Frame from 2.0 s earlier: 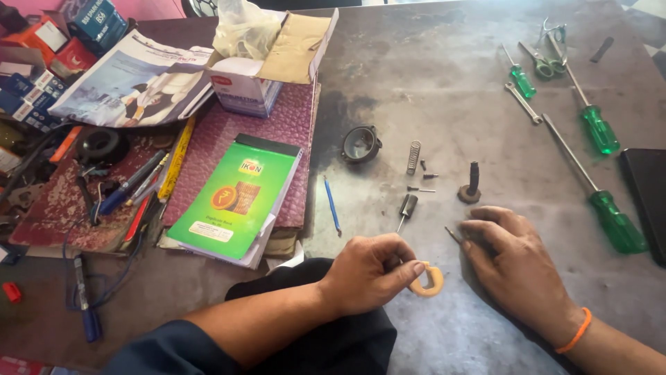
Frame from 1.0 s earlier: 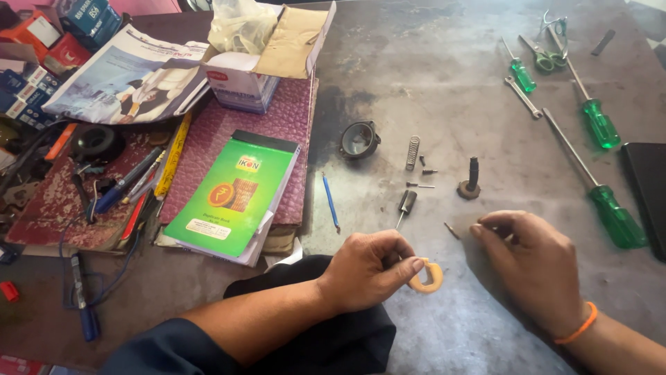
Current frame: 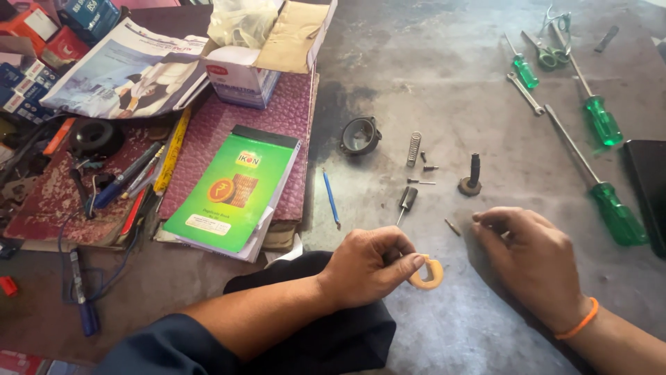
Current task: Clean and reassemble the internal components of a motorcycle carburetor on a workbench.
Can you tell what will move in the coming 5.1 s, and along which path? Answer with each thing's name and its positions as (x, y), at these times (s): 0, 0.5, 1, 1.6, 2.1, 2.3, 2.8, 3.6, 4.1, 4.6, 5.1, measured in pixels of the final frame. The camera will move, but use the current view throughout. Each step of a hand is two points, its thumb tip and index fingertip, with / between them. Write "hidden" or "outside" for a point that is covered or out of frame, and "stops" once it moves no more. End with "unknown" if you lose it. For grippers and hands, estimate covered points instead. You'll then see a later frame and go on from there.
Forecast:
thin brass pilot jet: (453, 226) (453, 226) (453, 226) (453, 226) (453, 226) (453, 226) (453, 226) (453, 226) (453, 226) (453, 226) (516, 172)
thick brass main jet holder: (477, 218) (467, 220) (477, 215) (482, 217) (531, 136) (567, 63) (569, 57) (580, 53) (576, 59) (589, 54) (442, 198)
right hand: (477, 225)/(483, 216) (476, 227)/(482, 217) (474, 227)/(481, 217) (485, 226)/(488, 214) (518, 144)/(534, 131) (543, 79)/(565, 66) (541, 75)/(562, 55) (541, 73)/(569, 61) (539, 74)/(570, 65) (538, 68)/(577, 66) (438, 205)/(443, 192)

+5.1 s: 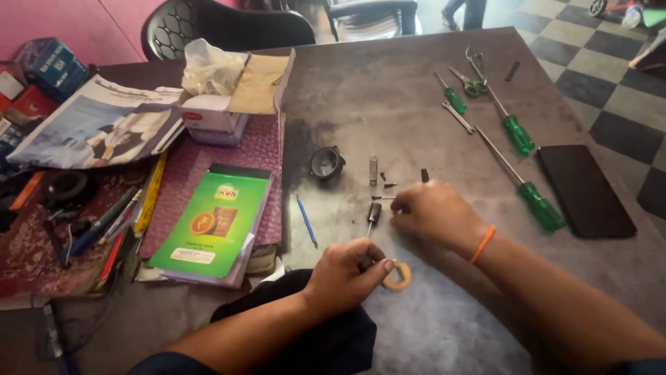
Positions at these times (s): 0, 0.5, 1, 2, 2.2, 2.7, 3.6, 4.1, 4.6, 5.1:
metal carburetor body: hidden hidden hidden (541, 55) (541, 55) (541, 55) (525, 96) (520, 106) (526, 101) (541, 88)
thin brass pilot jet: (455, 182) (503, 127) (555, 66) (524, 76) (528, 77) (550, 62) hidden hidden hidden hidden
thick brass main jet holder: (396, 211) (389, 236) stops
left hand: (389, 263)/(378, 265) (386, 262)/(375, 263) (380, 263)/(370, 263) (381, 265)/(371, 266) (382, 266)/(370, 267) (382, 266)/(372, 268) (381, 265)/(371, 268) (381, 267)/(370, 271) (377, 267)/(367, 270) (371, 261)/(365, 262)
right hand: (394, 219)/(397, 208) (418, 231)/(411, 227) (559, 73)/(559, 66) (531, 81)/(529, 76) (538, 80)/(535, 77) (553, 70)/(554, 67) (513, 121)/(540, 77) (536, 102)/(538, 85) (536, 111)/(535, 84) (528, 112)/(550, 77)

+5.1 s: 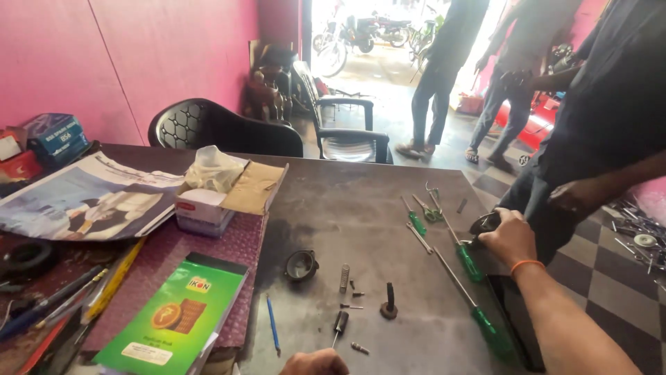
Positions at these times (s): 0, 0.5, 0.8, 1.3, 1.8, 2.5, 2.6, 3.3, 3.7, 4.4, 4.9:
metal carburetor body: (485, 225) (457, 280) (329, 371) outside outside outside outside outside outside outside outside
thick brass main jet holder: (360, 348) (360, 348) (360, 348) (360, 348) (360, 348) (360, 353) (351, 362) (336, 369) (339, 368) hidden hidden
left hand: (342, 373)/(336, 374) (361, 368)/(350, 336) (305, 324)/(337, 300) (297, 325)/(325, 322) (282, 319)/(307, 327) (306, 334)/(328, 339) (306, 335)/(329, 341) (314, 345)/(327, 344) (321, 357)/(325, 345) (317, 363)/(323, 352) (321, 364)/(333, 367)
right hand: (480, 237)/(495, 212) (463, 269)/(513, 215) (336, 367)/(387, 315) outside/(346, 326) (395, 338)/(391, 321) (369, 358)/(362, 340) (361, 366)/(359, 352) outside/(342, 362) outside outside outside

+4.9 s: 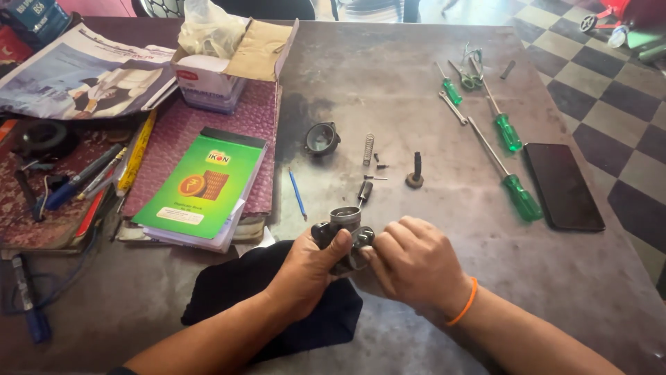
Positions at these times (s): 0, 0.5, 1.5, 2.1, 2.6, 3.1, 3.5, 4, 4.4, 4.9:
metal carburetor body: (349, 241) (350, 243) (350, 248) (348, 255) (344, 250) (341, 249) (340, 260) (344, 268) stops
small silver wrench: (453, 107) (453, 107) (453, 107) (446, 112) (442, 147) (398, 221) (378, 250) (374, 253) (373, 252) (367, 260)
left hand: (343, 232)/(355, 235) (342, 233)/(356, 235) (343, 234)/(356, 240) (338, 234)/(353, 244) (322, 212)/(350, 226) (312, 205)/(348, 224) (317, 212)/(349, 232) (330, 217)/(356, 241) (333, 221)/(358, 245) (328, 217)/(357, 245)
right hand: (365, 252)/(383, 248) (369, 255)/(387, 254) (372, 256)/(383, 254) (457, 130)/(455, 122) (456, 160)/(459, 148) (432, 221)/(422, 213) (400, 244)/(390, 241) (390, 241)/(380, 238) (383, 243)/(371, 235) (370, 259)/(377, 242)

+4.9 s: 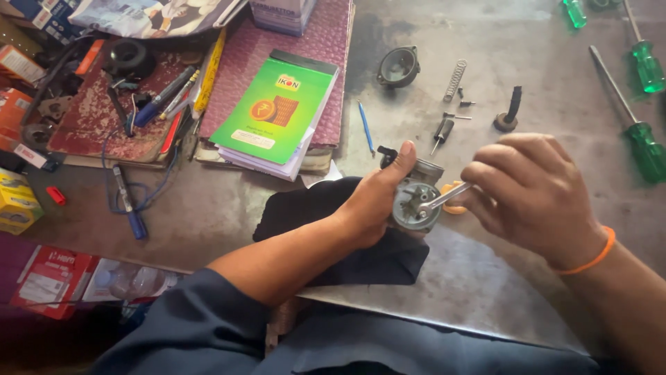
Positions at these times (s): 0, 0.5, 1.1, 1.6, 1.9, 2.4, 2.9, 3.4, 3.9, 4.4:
right hand: (456, 193)/(469, 174) (461, 196)/(446, 185) (459, 199)/(446, 183) (462, 201)/(444, 186) (463, 197)/(446, 184) (464, 195)/(445, 183) (470, 194)/(443, 183) (470, 195)/(443, 184) (463, 201)/(440, 180) (451, 194)/(457, 185)

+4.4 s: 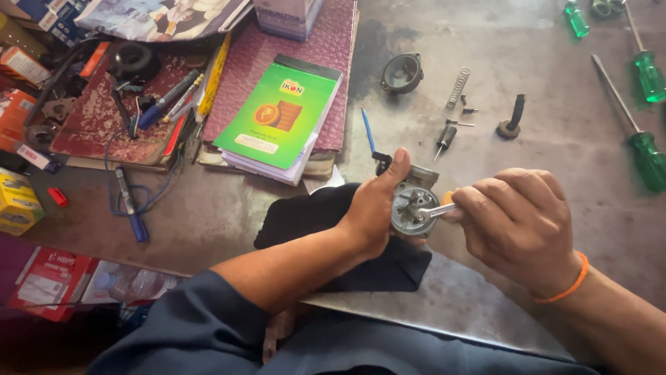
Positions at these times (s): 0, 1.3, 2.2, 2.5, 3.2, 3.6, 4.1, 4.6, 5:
orange plastic carburetor float: (448, 200) (448, 200) (448, 200) (464, 207) (482, 196) (510, 189) (475, 214) (470, 218) (468, 219)
metal carburetor body: (414, 209) (366, 149) (404, 167) (413, 173) (421, 179) (442, 205) (445, 217) stops
small silver wrench: (450, 208) (582, 184) stops
left hand: (400, 150)/(429, 185) (344, 116)/(377, 120) (376, 132)/(406, 140) (387, 142)/(418, 149) (394, 147)/(432, 163) (416, 170)/(453, 190) (432, 186)/(464, 212) stops
right hand: (454, 202)/(460, 194) (663, 113)/outside (445, 232)/(472, 181) (448, 227)/(467, 189) (467, 209)/(494, 185) (493, 208)/(524, 176) (466, 235)/(489, 194) (466, 240)/(482, 198) (465, 240)/(480, 201)

